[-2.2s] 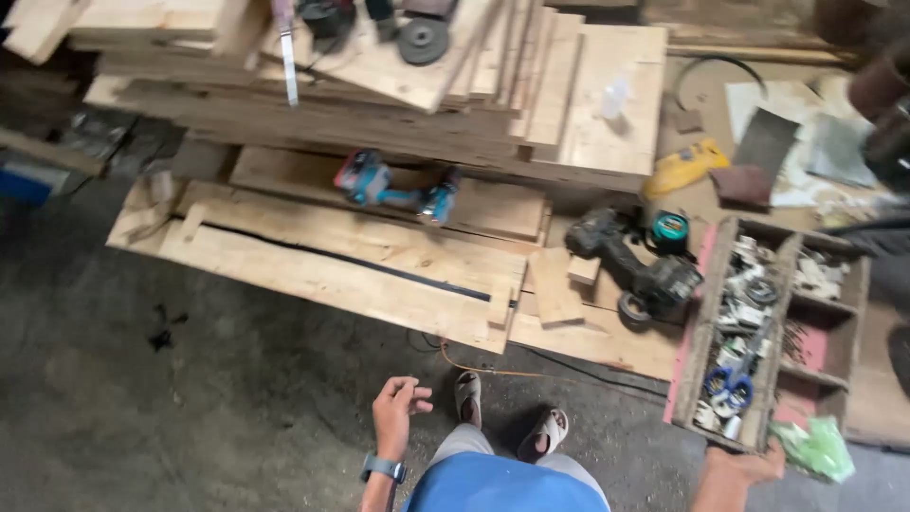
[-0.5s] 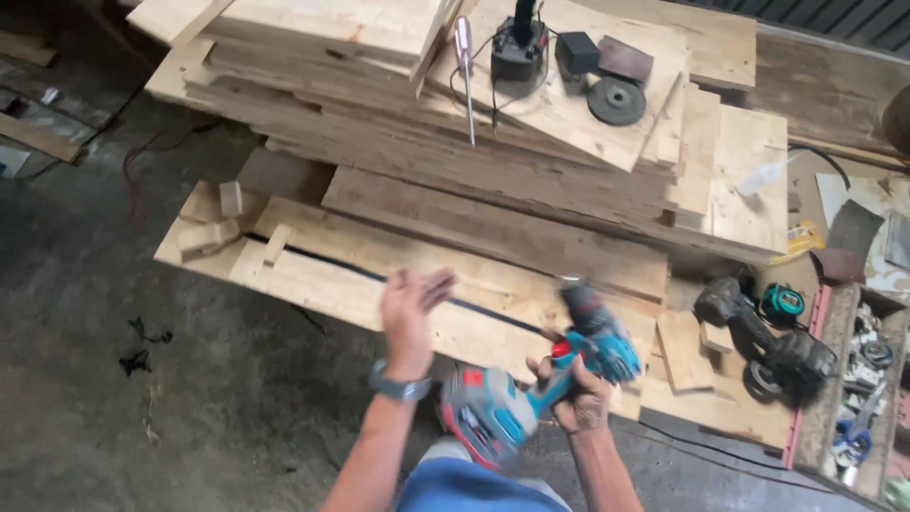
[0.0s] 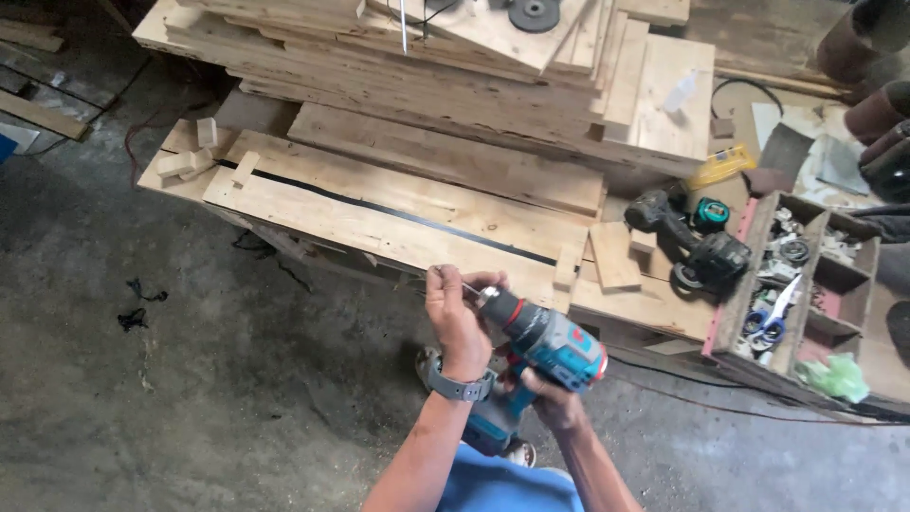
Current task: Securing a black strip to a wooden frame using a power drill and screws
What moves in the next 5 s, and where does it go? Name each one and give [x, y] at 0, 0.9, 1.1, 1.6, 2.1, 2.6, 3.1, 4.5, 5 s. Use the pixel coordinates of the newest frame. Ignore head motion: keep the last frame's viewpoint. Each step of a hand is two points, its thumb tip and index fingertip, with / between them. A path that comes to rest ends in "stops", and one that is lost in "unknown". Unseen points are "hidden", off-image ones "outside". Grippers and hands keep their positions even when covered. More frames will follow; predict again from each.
teal cordless drill: [529, 363] [522, 392] [531, 400] [570, 398] [589, 348] [661, 289] [642, 270] [623, 260] [623, 259]
left hand: [446, 266]/[463, 273] [438, 304]/[460, 309] [444, 307]/[463, 311] [515, 294]/[536, 317] [591, 276]/[580, 280] [565, 294]/[566, 237] [567, 294]/[574, 249] stops
right hand: [522, 376]/[512, 347] [499, 415]/[505, 389] [507, 416]/[512, 395] [543, 401]/[578, 346] [563, 358]/[611, 301] [619, 278]/[643, 271] [609, 262]/[611, 248] [607, 269]/[608, 261] [608, 267]/[608, 261]

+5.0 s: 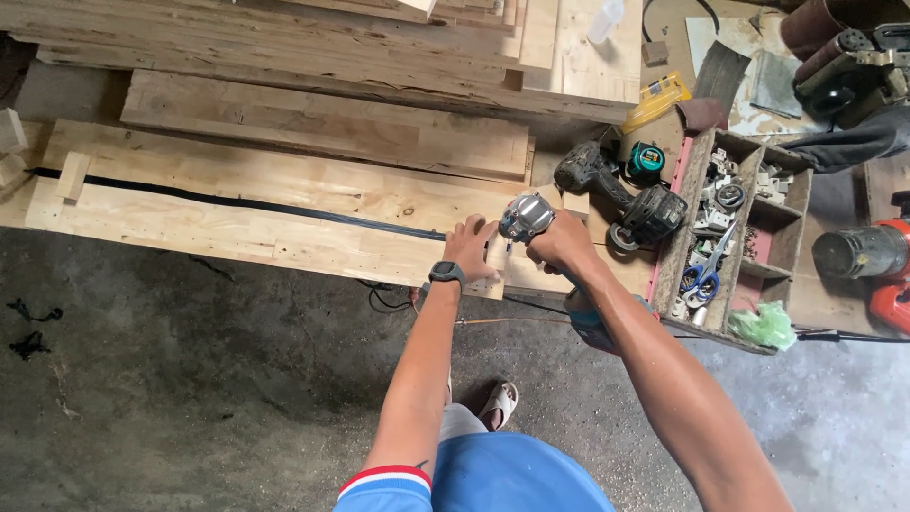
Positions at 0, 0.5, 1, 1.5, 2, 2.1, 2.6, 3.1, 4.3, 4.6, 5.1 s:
teal cordless drill: [549, 246] [546, 246] [546, 247] [546, 247] [545, 248] [545, 248] [547, 248] [549, 251] [557, 266] [556, 266] [548, 258]

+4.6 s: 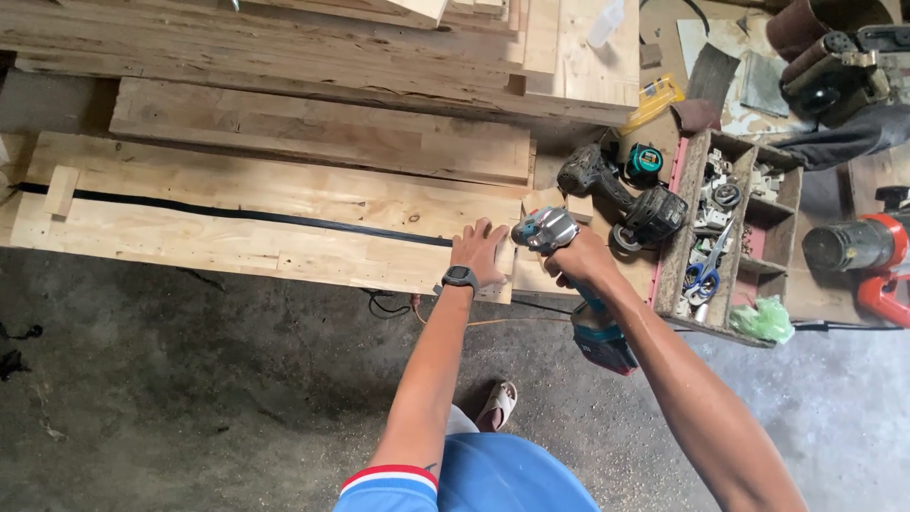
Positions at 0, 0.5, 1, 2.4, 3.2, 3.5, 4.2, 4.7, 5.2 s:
teal cordless drill: [569, 270] [559, 263] [558, 262] [617, 277] [470, 270] [365, 217] [354, 199] stops
thin metal drill bit: hidden hidden hidden hidden hidden hidden [294, 138] [260, 118] [259, 121]
left hand: [504, 279]/[505, 231] [503, 277]/[504, 229] [503, 280]/[505, 229] [502, 279]/[506, 231] [461, 259]/[432, 223] [319, 202]/[306, 196] [298, 151]/[295, 154] [283, 161]/[292, 172] [288, 299]/[275, 290]
right hand: [551, 268]/[546, 256] [541, 264]/[540, 255] [539, 263]/[540, 256] [584, 264]/[591, 248] [503, 303]/[487, 238] [739, 232]/[754, 213] [688, 271]/[676, 247] [681, 272]/[680, 257] [711, 261]/[705, 268]

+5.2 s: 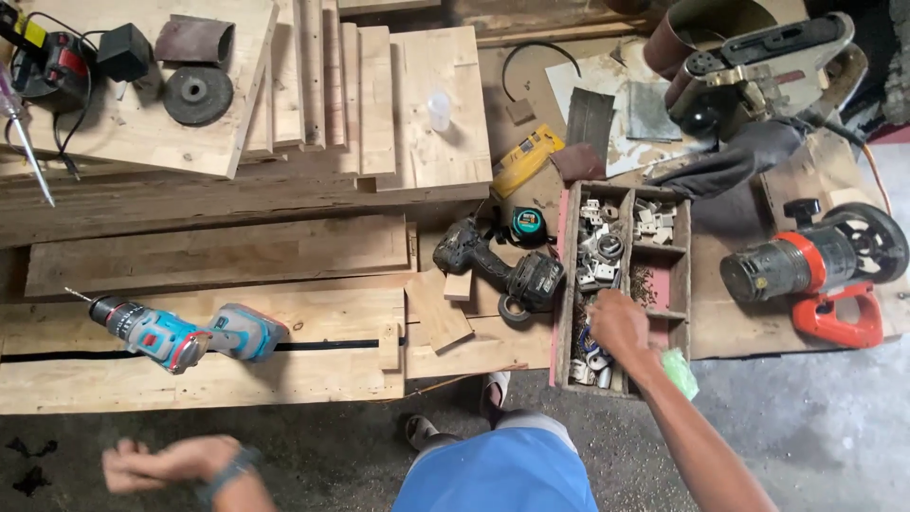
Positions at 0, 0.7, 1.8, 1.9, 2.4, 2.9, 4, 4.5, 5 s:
black impact driver: [498, 266] [497, 269] outside outside outside [461, 414] [435, 386] [436, 386] [417, 362]
small dark screw: hidden hidden [387, 409] [383, 423] [388, 450] [422, 322] [407, 318] [412, 318] hidden
left hand: [113, 464]/[113, 449] [409, 359]/[410, 361] [358, 411]/[376, 402] [356, 418]/[374, 414] [378, 435]/[381, 449] [424, 328]/[430, 318] [420, 343]/[400, 332] [419, 340]/[406, 331] [411, 341]/[401, 331]
right hand: [607, 311]/[601, 320] [483, 286]/[502, 240] outside/[436, 477] outside/[457, 491] outside/[459, 503] [439, 413]/[442, 385] [408, 383]/[412, 376] [409, 382]/[414, 375] [391, 366]/[394, 349]

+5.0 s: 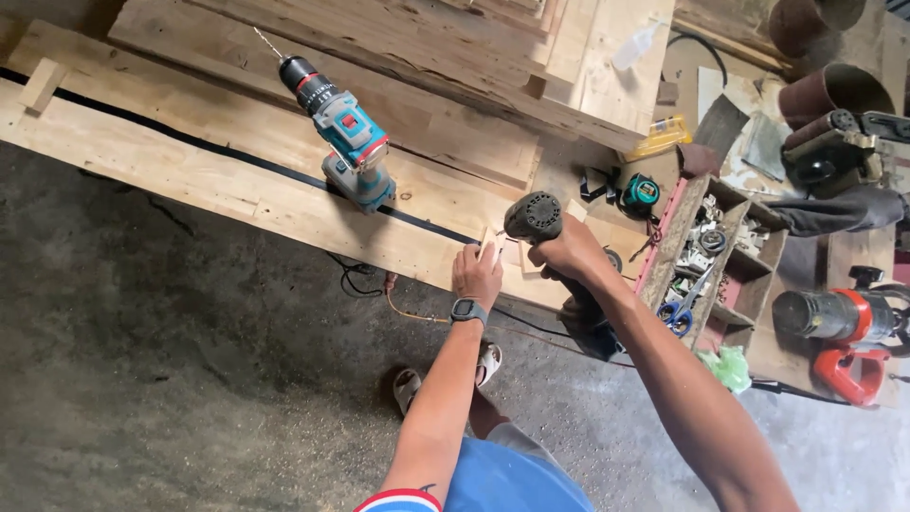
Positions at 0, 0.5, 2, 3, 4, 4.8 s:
teal cordless drill: [348, 141] [348, 141] [348, 141] [348, 141] [405, 185] [573, 334]
black impact driver: [562, 263] [561, 262] [553, 258] [625, 248] [605, 258] [605, 258]
thin metal drill bit: [269, 43] [269, 43] [269, 43] [269, 43] [374, 22] hidden
left hand: [494, 258]/[492, 245] [493, 262]/[491, 247] [494, 264]/[491, 245] [450, 263]/[445, 244] [392, 173]/[347, 150] [453, 301]/[475, 257]
right hand: [534, 258]/[533, 245] [536, 254]/[538, 245] [529, 250]/[528, 240] [600, 231]/[658, 177] [556, 262]/[595, 194] [527, 319]/[549, 291]

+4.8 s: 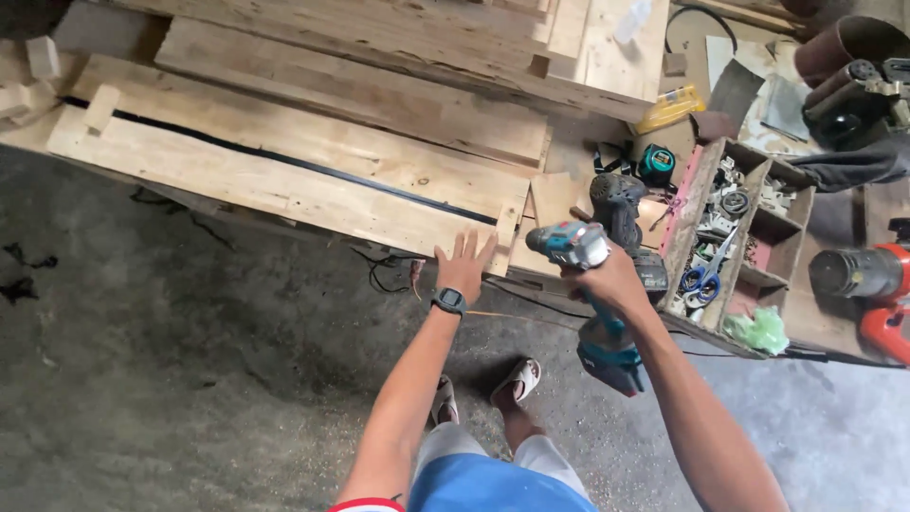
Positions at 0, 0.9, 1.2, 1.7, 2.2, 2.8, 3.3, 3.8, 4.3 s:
teal cordless drill: [594, 292] [558, 259] [552, 257] stops
right hand: [547, 279]/[568, 253] [533, 257]/[542, 244] [529, 257]/[535, 245] stops

